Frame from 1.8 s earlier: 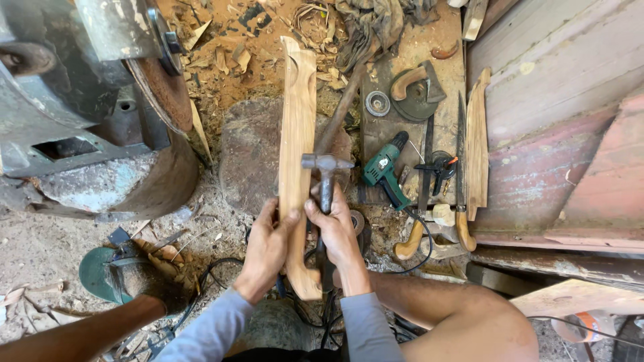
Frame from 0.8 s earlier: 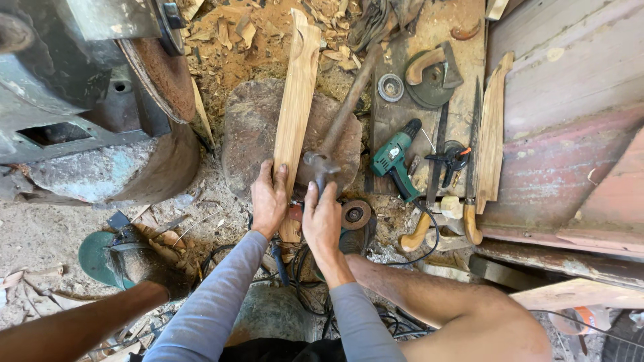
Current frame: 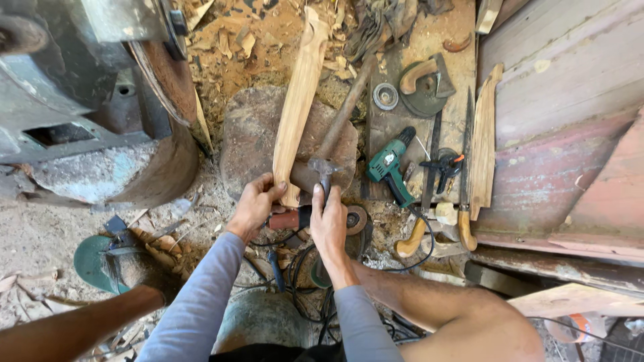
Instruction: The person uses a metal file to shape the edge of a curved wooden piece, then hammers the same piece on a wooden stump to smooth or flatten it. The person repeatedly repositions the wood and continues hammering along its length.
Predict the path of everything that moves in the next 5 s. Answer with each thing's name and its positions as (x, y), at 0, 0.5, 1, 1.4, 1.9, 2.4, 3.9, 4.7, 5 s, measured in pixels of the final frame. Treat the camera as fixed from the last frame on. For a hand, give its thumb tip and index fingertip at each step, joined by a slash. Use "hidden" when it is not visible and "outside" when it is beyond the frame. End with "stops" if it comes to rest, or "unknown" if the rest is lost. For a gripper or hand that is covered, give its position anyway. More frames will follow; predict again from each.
long curved wooden piece: (298, 106) (306, 103) (312, 104) (308, 99) (337, 87) (353, 208) (244, 207) (254, 258) (252, 257)
small metal hammer: (326, 187) (319, 189) (314, 186) (321, 185) (344, 207) (348, 249) (340, 200) (318, 188) (310, 185)
left hand: (285, 185)/(290, 183) (289, 182)/(288, 178) (288, 182)/(287, 177) (287, 184)/(288, 181) (262, 191)/(266, 180) (228, 161)/(233, 154) (268, 120)/(271, 121) (283, 163)/(281, 163) (283, 163)/(280, 162)
right hand: (317, 189)/(320, 198) (310, 191)/(316, 195) (306, 187)/(312, 189) (311, 189)/(315, 192) (371, 177)/(337, 190) (369, 219)/(333, 225) (326, 203)/(329, 207) (311, 193)/(314, 200) (306, 187)/(311, 193)

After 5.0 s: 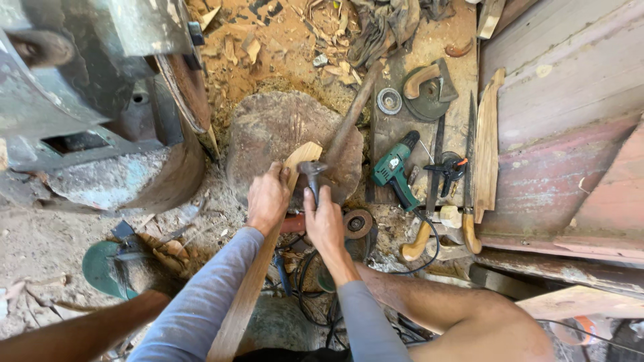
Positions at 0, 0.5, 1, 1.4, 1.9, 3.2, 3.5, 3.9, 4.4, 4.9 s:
long curved wooden piece: (258, 261) (259, 260) (261, 261) (261, 261) (266, 235) (298, 171) (216, 257) (200, 269) stops
small metal hammer: (314, 189) (322, 186) (320, 188) (318, 190) (335, 199) (352, 207) (337, 198) (324, 190) (321, 191) (326, 189)
left hand: (286, 168)/(284, 166) (286, 169)/(283, 168) (287, 168)/(283, 169) (286, 171)/(282, 171) (277, 169)/(288, 172) (293, 177)/(290, 176) (292, 190)/(288, 195) stops
right hand: (309, 191)/(315, 197) (310, 190)/(314, 196) (311, 191)/(315, 198) (307, 194)/(312, 201) (321, 197)/(324, 205) (335, 210)/(340, 216) (331, 201)/(331, 210) (317, 196)/(322, 201) (312, 193)/(320, 199) (319, 196)/(322, 203)

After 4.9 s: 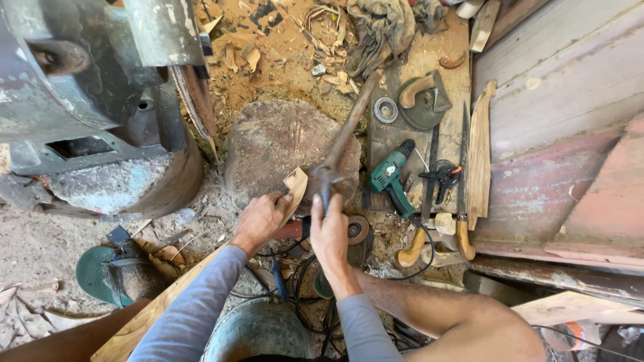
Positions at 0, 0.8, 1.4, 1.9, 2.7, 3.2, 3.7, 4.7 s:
long curved wooden piece: (197, 274) (234, 253) (232, 263) (233, 261) (235, 262) (232, 264) (235, 263) (239, 265)
small metal hammer: (325, 194) (333, 201) (323, 196) (319, 187) (323, 193) (314, 194) (320, 192) (343, 200)
left hand: (288, 196)/(283, 197) (275, 190)/(275, 191) (277, 190)/(278, 197) (277, 192)/(272, 190) (274, 188)/(269, 187) (274, 185)/(269, 182) (273, 184)/(275, 189) (288, 202)/(283, 185)
right hand: (317, 201)/(321, 208) (325, 200)/(327, 215) (317, 197)/(326, 205) (313, 197)/(321, 198) (316, 195)/(322, 203) (313, 199)/(320, 204) (311, 197)/(321, 202) (337, 201)/(335, 212)

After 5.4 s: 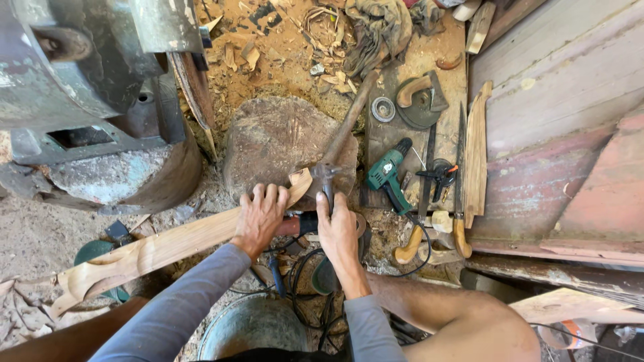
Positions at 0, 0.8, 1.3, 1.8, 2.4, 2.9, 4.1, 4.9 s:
long curved wooden piece: (181, 241) (201, 241) (231, 242) (226, 246) (219, 244) (328, 204) (318, 94) (313, 89)
small metal hammer: (328, 194) (330, 197) (335, 195) (329, 188) (337, 193) (373, 221) (333, 194) (321, 189)
left hand: (280, 212)/(278, 189) (286, 199)/(277, 195) (289, 183)/(281, 187) (289, 184)/(280, 186) (291, 187)/(281, 184) (357, 243)/(366, 240) (294, 184)/(293, 187) (292, 182)/(290, 182)
right hand: (320, 194)/(328, 203) (321, 199)/(327, 209) (328, 196)/(328, 205) (319, 192)/(323, 201) (329, 191)/(323, 203) (376, 218)/(362, 219) (326, 192)/(329, 201) (312, 191)/(316, 197)

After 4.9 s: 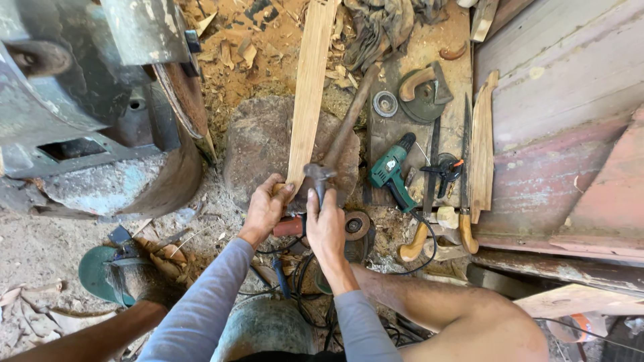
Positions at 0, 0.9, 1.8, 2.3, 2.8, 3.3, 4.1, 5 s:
long curved wooden piece: (309, 90) (307, 93) (305, 144) (326, 162) (304, 138) (313, 123) (312, 121) (312, 247)
small metal hammer: (320, 192) (319, 196) (338, 206) (343, 198) (345, 198) (333, 195) (329, 191) (330, 218)
left hand: (291, 186)/(289, 186) (290, 187)/(288, 186) (283, 215)/(295, 221) (285, 230)/(314, 261) (297, 212)/(283, 193) (296, 195)/(284, 174) (295, 195)/(283, 174) (254, 163)/(265, 141)
right hand: (311, 194)/(316, 200) (312, 197)/(316, 203) (337, 188)/(332, 195) (325, 195)/(334, 188) (326, 196)/(331, 193) (326, 194)/(326, 202) (319, 191)/(319, 193) (317, 230)/(313, 210)

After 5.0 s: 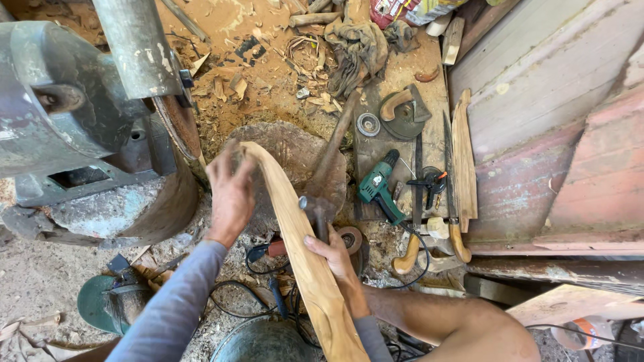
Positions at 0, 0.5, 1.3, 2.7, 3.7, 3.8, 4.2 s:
long curved wooden piece: (305, 256) (257, 242) (255, 220) (246, 224) (264, 257) (265, 257) (275, 240)
small metal hammer: (321, 227) (338, 218) (313, 201) (315, 202) (330, 219) stops
left hand: (247, 178)/(257, 157) (275, 199)/(261, 188) (271, 205)/(264, 196) (270, 206)/(264, 199) (275, 224)/(287, 243) (274, 225)/(288, 244) (272, 216)/(282, 210)
right hand: (309, 240)/(305, 221) (326, 213)/(330, 219) (307, 201)/(310, 205) (306, 204)/(312, 207) (312, 208)/(325, 203) (308, 208)/(325, 202) (318, 207)/(325, 211)

